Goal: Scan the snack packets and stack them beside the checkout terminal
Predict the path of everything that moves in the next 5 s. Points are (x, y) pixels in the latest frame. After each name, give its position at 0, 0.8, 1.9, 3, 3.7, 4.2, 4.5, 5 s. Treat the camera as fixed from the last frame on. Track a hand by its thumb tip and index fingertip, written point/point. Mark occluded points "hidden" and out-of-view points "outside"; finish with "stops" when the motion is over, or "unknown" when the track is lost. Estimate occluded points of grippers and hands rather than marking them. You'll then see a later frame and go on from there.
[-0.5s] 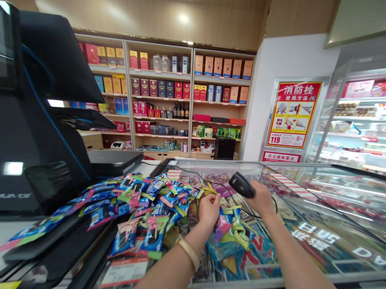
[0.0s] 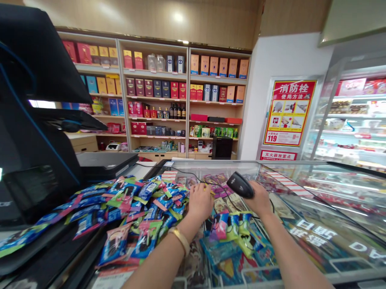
black handheld barcode scanner: (241, 185) (239, 187) (225, 200) (243, 185) (240, 189) (235, 191) (230, 196) (226, 197)
green and blue snack packet: (208, 190) (200, 190) (193, 190) (230, 219) stops
blue snack packet with colored ends: hidden hidden hidden hidden (179, 191) (175, 175) (185, 181) (187, 184)
left hand: (211, 196)/(212, 189) (198, 194)/(201, 189) (193, 196)/(192, 184) (217, 219)/(222, 203) (180, 193)/(180, 191) (173, 175)/(177, 182) (189, 181)/(186, 178) (194, 185)/(191, 182)
right hand: (245, 193)/(242, 187) (244, 194)/(241, 189) (225, 206)/(225, 200) (245, 192)/(244, 188) (243, 195)/(240, 189) (235, 197)/(234, 193) (229, 201)/(230, 196) (231, 203)/(228, 200)

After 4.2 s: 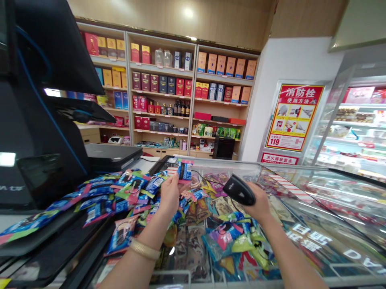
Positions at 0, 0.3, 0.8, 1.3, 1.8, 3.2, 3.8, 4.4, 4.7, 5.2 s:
black handheld barcode scanner: (239, 190) (234, 194) (230, 196) (242, 188) (245, 186) (242, 188) (236, 193) (243, 188) stops
blue snack packet with colored ends: (183, 170) (192, 177) (194, 180) (205, 189) (223, 211) stops
blue snack packet with pink edges: hidden hidden hidden hidden (198, 195) (207, 191) (202, 182) (208, 192) (218, 204) (216, 203)
peach and blue snack packet: hidden hidden hidden (179, 199) (179, 199) (179, 199) (179, 199) (179, 199) (179, 199) (183, 188)
left hand: (179, 171)/(183, 178) (195, 177)/(191, 175) (199, 182)/(196, 178) (206, 194)/(209, 185) (219, 209)/(224, 203) (203, 198)/(208, 187) (200, 191)/(201, 185) (208, 199)/(206, 192) (219, 209)/(217, 202) (188, 195)/(184, 184)
right hand: (239, 196)/(238, 192) (233, 199)/(234, 195) (235, 201)/(232, 198) (243, 194)/(242, 190) (247, 192)/(247, 191) (243, 194)/(242, 190) (235, 200)/(233, 194) (243, 194)/(242, 192) (246, 193)/(243, 187) (245, 194)/(243, 189)

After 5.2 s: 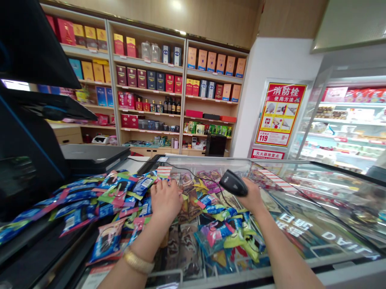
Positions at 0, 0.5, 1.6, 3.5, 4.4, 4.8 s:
black handheld barcode scanner: (233, 184) (233, 184) (223, 193) (234, 184) (222, 195) (229, 188)
peach and blue snack packet: (173, 188) (178, 189) (184, 185) (213, 215) stops
left hand: (179, 194)/(175, 183) (178, 195)/(178, 188) (180, 180)/(185, 180) unknown
right hand: (235, 190)/(233, 185) (235, 191)/(232, 185) (225, 198)/(225, 195) (235, 190)/(233, 186) (225, 201)/(223, 198) (229, 194)/(229, 190)

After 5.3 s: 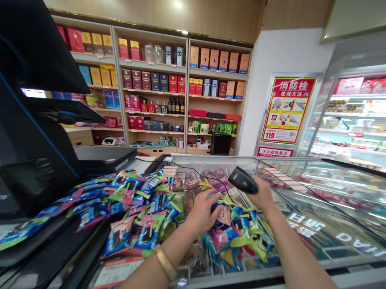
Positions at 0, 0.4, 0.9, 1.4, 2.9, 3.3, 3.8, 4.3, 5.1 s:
black handheld barcode scanner: (243, 181) (241, 181) (236, 183) (235, 184) (236, 184) (236, 185) stops
blue, pink and green snack packet: (149, 230) (148, 228) (146, 225) (194, 183) (213, 201) (216, 212) (205, 236) stops
lime and blue snack packet: hidden hidden hidden hidden (174, 210) (174, 210) (177, 207) (178, 206) (181, 192)
left hand: (220, 207)/(222, 196) (184, 208)/(183, 188) (155, 235)/(163, 212) (189, 182)/(189, 180) (208, 210)/(204, 204) (217, 236)/(228, 207) (179, 218)/(174, 201) (178, 214)/(175, 210) (181, 187)/(184, 184)
right hand: (246, 188)/(242, 180) (243, 188)/(242, 185) (238, 190)/(235, 182) (235, 190)/(233, 184) (236, 191)/(233, 181) (236, 191)/(234, 184) (237, 191)/(234, 183) (236, 192)/(232, 183) (233, 193)/(232, 187)

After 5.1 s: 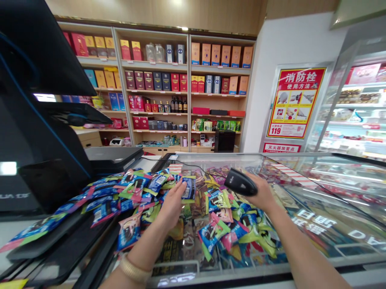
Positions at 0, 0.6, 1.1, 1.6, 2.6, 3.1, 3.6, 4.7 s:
black handheld barcode scanner: (241, 183) (228, 198) (232, 192) (242, 181) (240, 183) (239, 185) (228, 199) (245, 179)
lime and blue snack packet: (188, 189) (186, 191) (191, 191) (222, 218) stops
blue snack packet with peach edges: hidden hidden hidden (167, 215) (189, 200) (191, 191) (189, 192) (219, 197)
left hand: (187, 184)/(190, 181) (181, 182)/(187, 178) (192, 186)/(195, 179) (224, 221)/(226, 214) (193, 212)/(191, 193) (196, 200)/(193, 180) (188, 200)/(192, 181) (219, 208)/(215, 185)
right hand: (240, 189)/(239, 183) (230, 202)/(230, 198) (232, 197)/(232, 193) (242, 188)/(241, 183) (240, 190)/(238, 183) (239, 192)/(236, 182) (233, 203)/(231, 199) (244, 186)/(245, 182)

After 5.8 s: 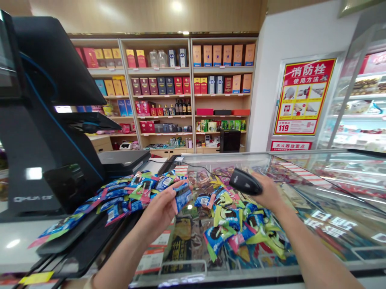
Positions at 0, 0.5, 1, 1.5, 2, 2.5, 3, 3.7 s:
black handheld barcode scanner: (245, 182) (239, 191) (234, 196) (243, 185) (245, 182) (246, 182) (246, 183) (243, 187)
peach and blue cookie packet: (182, 195) (192, 185) (196, 187) (212, 198) (215, 197) (211, 194) stops
blue snack packet with green ends: (165, 183) (165, 183) (165, 183) (165, 183) (165, 183) (169, 182) (173, 180) (190, 191)
left hand: (178, 191)/(185, 183) (193, 184)/(192, 176) (197, 186)/(198, 182) (217, 206)/(214, 187) (235, 235)/(232, 195) (177, 181)/(170, 171) (178, 184)/(174, 175) (192, 187)/(186, 184)
right hand: (246, 189)/(244, 182) (242, 197)/(240, 194) (239, 200)/(236, 197) (244, 192)/(239, 181) (247, 189)/(243, 181) (248, 188)/(245, 182) (248, 190)/(245, 183) (244, 193)/(241, 186)

